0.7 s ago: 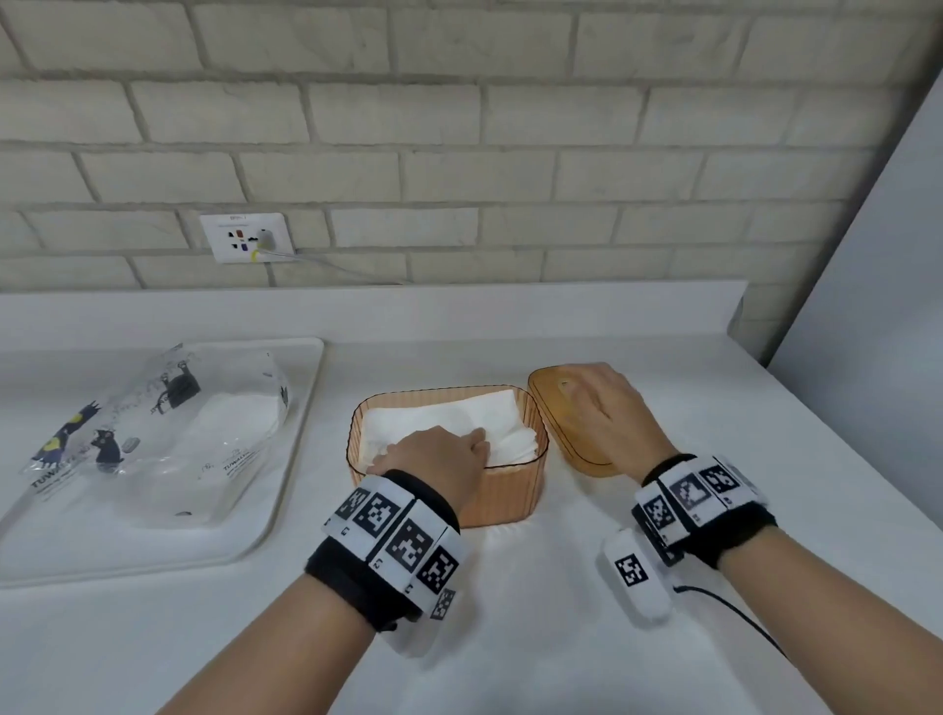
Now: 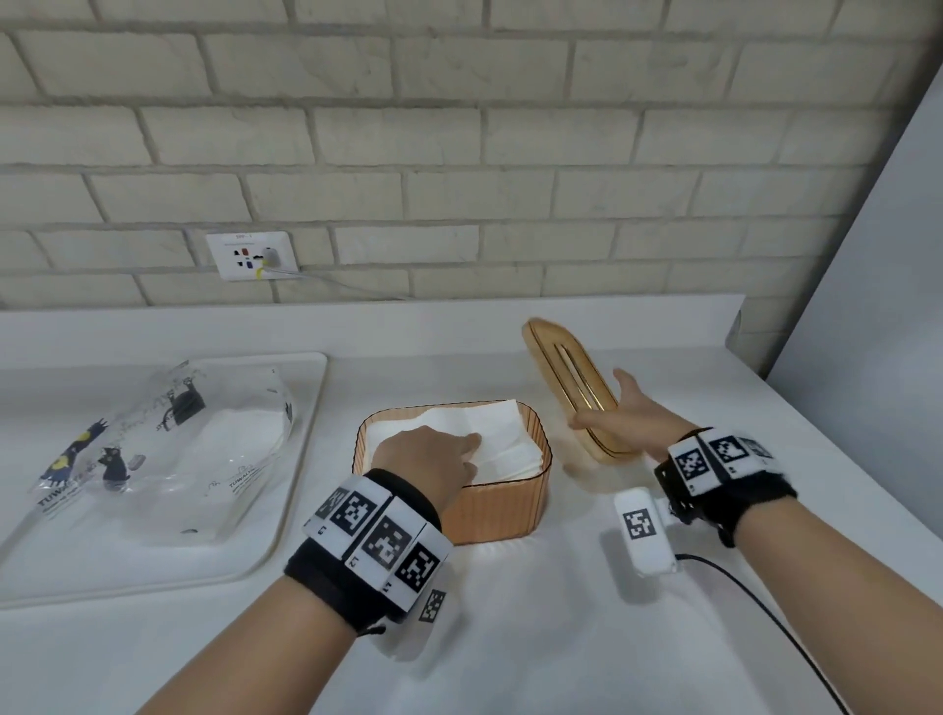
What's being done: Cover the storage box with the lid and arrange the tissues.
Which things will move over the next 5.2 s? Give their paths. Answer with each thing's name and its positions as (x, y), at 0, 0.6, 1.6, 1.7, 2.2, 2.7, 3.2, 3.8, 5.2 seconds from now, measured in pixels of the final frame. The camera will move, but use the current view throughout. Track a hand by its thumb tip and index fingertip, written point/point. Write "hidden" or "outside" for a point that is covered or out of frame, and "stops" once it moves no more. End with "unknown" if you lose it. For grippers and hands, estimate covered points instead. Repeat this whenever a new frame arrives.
orange slotted lid: (576, 386) (452, 418) (444, 447) (453, 447) (464, 450) (454, 454) stops
white tissues: (460, 439) (454, 446) (454, 446) (454, 446) (454, 446) (454, 446) (433, 446) (464, 442) (449, 435)
left hand: (465, 452)/(477, 429) (444, 466)/(438, 450) (372, 457)/(371, 433) (406, 459)/(403, 443) (452, 446)/(452, 448) (431, 425)/(432, 434) (425, 430)/(427, 429) (457, 428)/(458, 431) (406, 408)/(411, 405)
right hand: (560, 423)/(609, 367) (515, 483)/(473, 367) (494, 504)/(452, 407) (476, 476)/(448, 406) (480, 447)/(458, 398) (471, 445)/(454, 444) (450, 454)/(452, 461) (465, 434)/(463, 440) (486, 414)/(489, 419)

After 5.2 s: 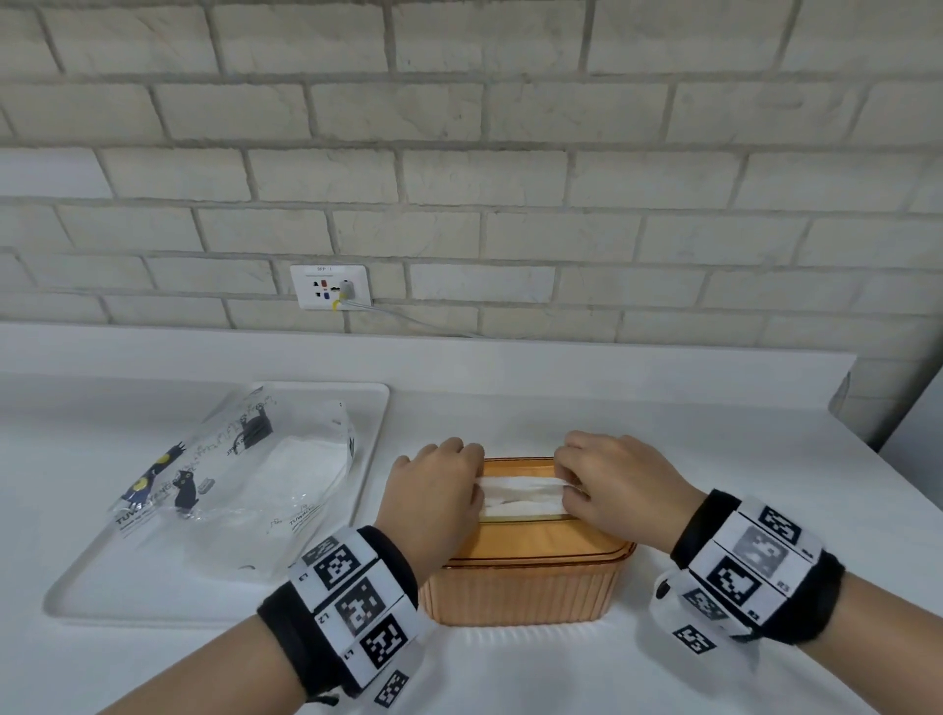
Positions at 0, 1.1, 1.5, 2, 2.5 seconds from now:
orange ribbed storage box: (523, 572) (523, 572) (523, 572) (522, 574) (525, 463)
orange slotted lid: (526, 516) (526, 516) (526, 516) (522, 521) (525, 420)
white tissues: (522, 498) (517, 494) (521, 483) (525, 497) (529, 396)
left hand: (476, 462)/(480, 458) (438, 478)/(445, 494) (435, 463)/(430, 481) (456, 565)/(428, 479) (469, 447)/(435, 401)
right hand: (562, 476)/(565, 482) (590, 472)/(594, 489) (598, 456)/(604, 476) (610, 554)/(598, 485) (592, 431)/(585, 396)

